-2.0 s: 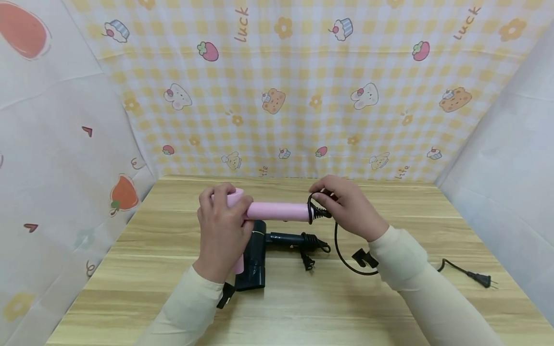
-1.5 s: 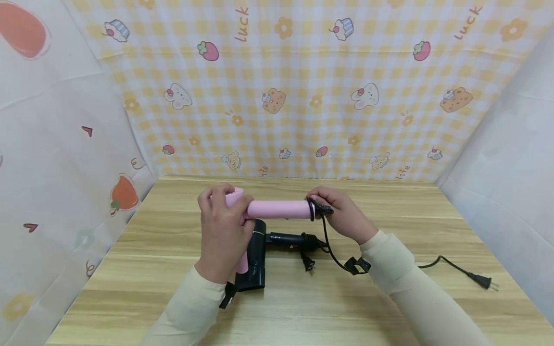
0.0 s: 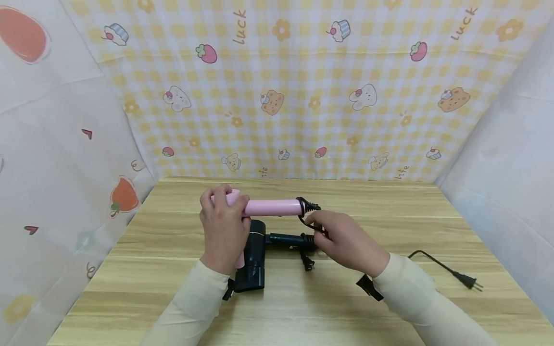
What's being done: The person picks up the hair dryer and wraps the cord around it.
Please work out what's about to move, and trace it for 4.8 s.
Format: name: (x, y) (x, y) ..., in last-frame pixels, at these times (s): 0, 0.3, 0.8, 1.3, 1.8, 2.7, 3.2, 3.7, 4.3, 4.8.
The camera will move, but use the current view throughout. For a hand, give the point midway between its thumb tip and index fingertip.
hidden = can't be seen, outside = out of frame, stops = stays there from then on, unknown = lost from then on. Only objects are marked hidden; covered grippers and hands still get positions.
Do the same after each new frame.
pink hair dryer with black cord: (259, 208) (260, 212) (262, 216) (262, 218) (261, 217) (258, 210) (258, 213) (260, 216) stops
right hand: (307, 230) (308, 224) (313, 207) (312, 201) (305, 211) (296, 241) (308, 242) (310, 223) (310, 203) (302, 213)

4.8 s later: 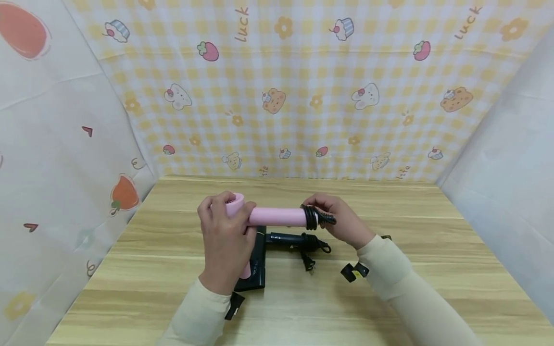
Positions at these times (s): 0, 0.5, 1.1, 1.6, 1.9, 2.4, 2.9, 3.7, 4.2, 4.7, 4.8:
right hand: (303, 213) (300, 231) (309, 244) (309, 241) (311, 237) (310, 223) (308, 208) (309, 202) (304, 216) (297, 232) (295, 235)

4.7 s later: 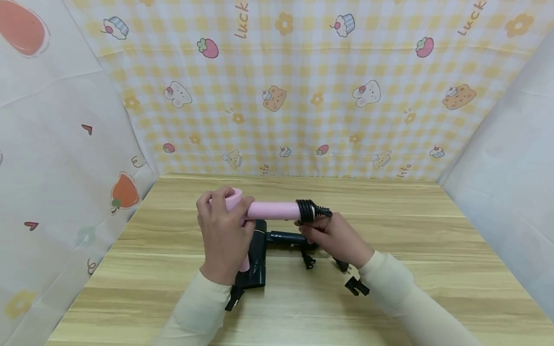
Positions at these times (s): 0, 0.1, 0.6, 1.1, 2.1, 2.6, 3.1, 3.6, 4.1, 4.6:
right hand: (297, 231) (295, 234) (302, 238) (307, 229) (309, 201) (307, 200) (304, 217) (297, 238) (305, 246) (310, 235)

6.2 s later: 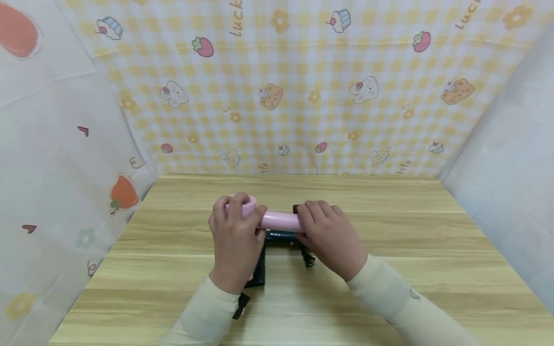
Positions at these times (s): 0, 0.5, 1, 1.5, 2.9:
pink hair dryer with black cord: (267, 220) (268, 219) (274, 222) (285, 236) (288, 258)
left hand: (260, 218) (260, 215) (267, 219) (279, 235) (291, 248)
right hand: (296, 224) (297, 223) (306, 244) (317, 251) (324, 254)

